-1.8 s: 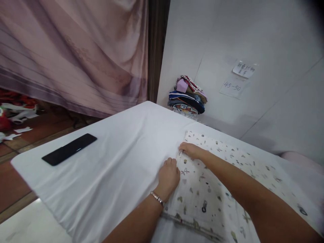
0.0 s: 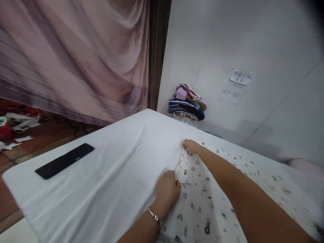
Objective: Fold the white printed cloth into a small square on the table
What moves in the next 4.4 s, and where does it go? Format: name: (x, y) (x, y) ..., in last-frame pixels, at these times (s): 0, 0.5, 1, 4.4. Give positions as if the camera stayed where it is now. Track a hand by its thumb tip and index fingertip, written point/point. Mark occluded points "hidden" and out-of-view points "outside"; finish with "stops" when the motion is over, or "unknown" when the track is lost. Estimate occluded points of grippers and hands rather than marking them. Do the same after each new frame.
white printed cloth: (234, 198) (234, 193) (232, 191) (213, 170)
right hand: (187, 148)/(183, 148) (189, 138)/(190, 140) (185, 139)/(186, 137) outside

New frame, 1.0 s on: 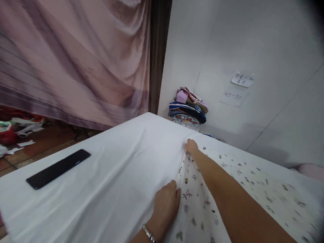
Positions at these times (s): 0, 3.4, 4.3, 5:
white printed cloth: (239, 201) (220, 179) (224, 198) (224, 198)
right hand: (186, 144)/(187, 141) outside outside outside/(302, 228)

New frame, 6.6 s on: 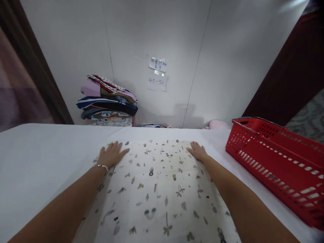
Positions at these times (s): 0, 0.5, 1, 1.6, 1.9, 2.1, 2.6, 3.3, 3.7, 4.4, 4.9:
white printed cloth: (153, 184) (153, 184) (153, 184) (157, 201) (157, 220) (157, 220) (157, 220) (156, 219) stops
right hand: (186, 147)/(190, 142) (203, 172)/(204, 162) (231, 210)/(228, 192) (256, 237)/(250, 215) outside/(254, 217) outside outside outside outside outside outside

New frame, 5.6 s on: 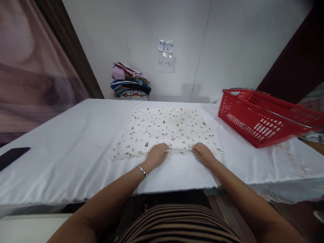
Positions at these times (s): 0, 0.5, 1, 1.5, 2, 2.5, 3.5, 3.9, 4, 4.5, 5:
white printed cloth: (166, 131) (166, 131) (165, 131) (160, 131) stops
left hand: (167, 152)/(168, 151) (167, 150)/(167, 152) (167, 154)/(167, 154) (168, 153)/(168, 151) (168, 152)/(168, 151) (168, 151)/(168, 151) (168, 152)/(168, 152) (170, 152)/(169, 151) (173, 152)/(173, 151) (187, 149)/(186, 153) (188, 150)/(186, 152)
right hand: (194, 149)/(192, 151) (194, 150)/(191, 151) (193, 152)/(189, 151) (215, 150)/(210, 149) (223, 151)/(217, 149) (222, 152)/(219, 152) (218, 150)/(225, 151) (221, 150)/(221, 149) (217, 151)/(215, 151) (208, 150)/(205, 152) (208, 152)/(205, 153)

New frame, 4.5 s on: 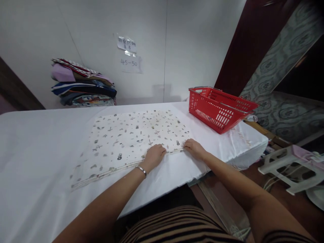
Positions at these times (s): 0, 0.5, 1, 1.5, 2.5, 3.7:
right hand: (185, 147)/(183, 149) (185, 149)/(183, 150) (185, 148)/(184, 150) (184, 150)/(183, 151) (184, 150)/(184, 151) (196, 142)/(198, 147)

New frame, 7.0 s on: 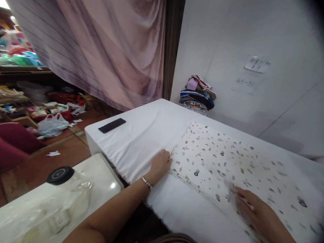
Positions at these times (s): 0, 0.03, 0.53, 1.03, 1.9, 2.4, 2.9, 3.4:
white printed cloth: (228, 169) (227, 168) (226, 166) (222, 163) (222, 163) (222, 163) (222, 163) (222, 166)
left hand: (170, 159)/(169, 160) (170, 159)/(169, 160) (167, 159)/(167, 160) (171, 155)/(169, 152) (180, 141)/(178, 143) (179, 145)/(174, 147) (179, 146)/(172, 149) (169, 155)/(169, 148)
right hand: (239, 199)/(234, 190) (235, 197)/(231, 188) (220, 186)/(215, 181) (219, 187)/(215, 174) (233, 186)/(230, 173) (261, 192)/(262, 182) (274, 210)/(276, 202) (240, 206)/(239, 193)

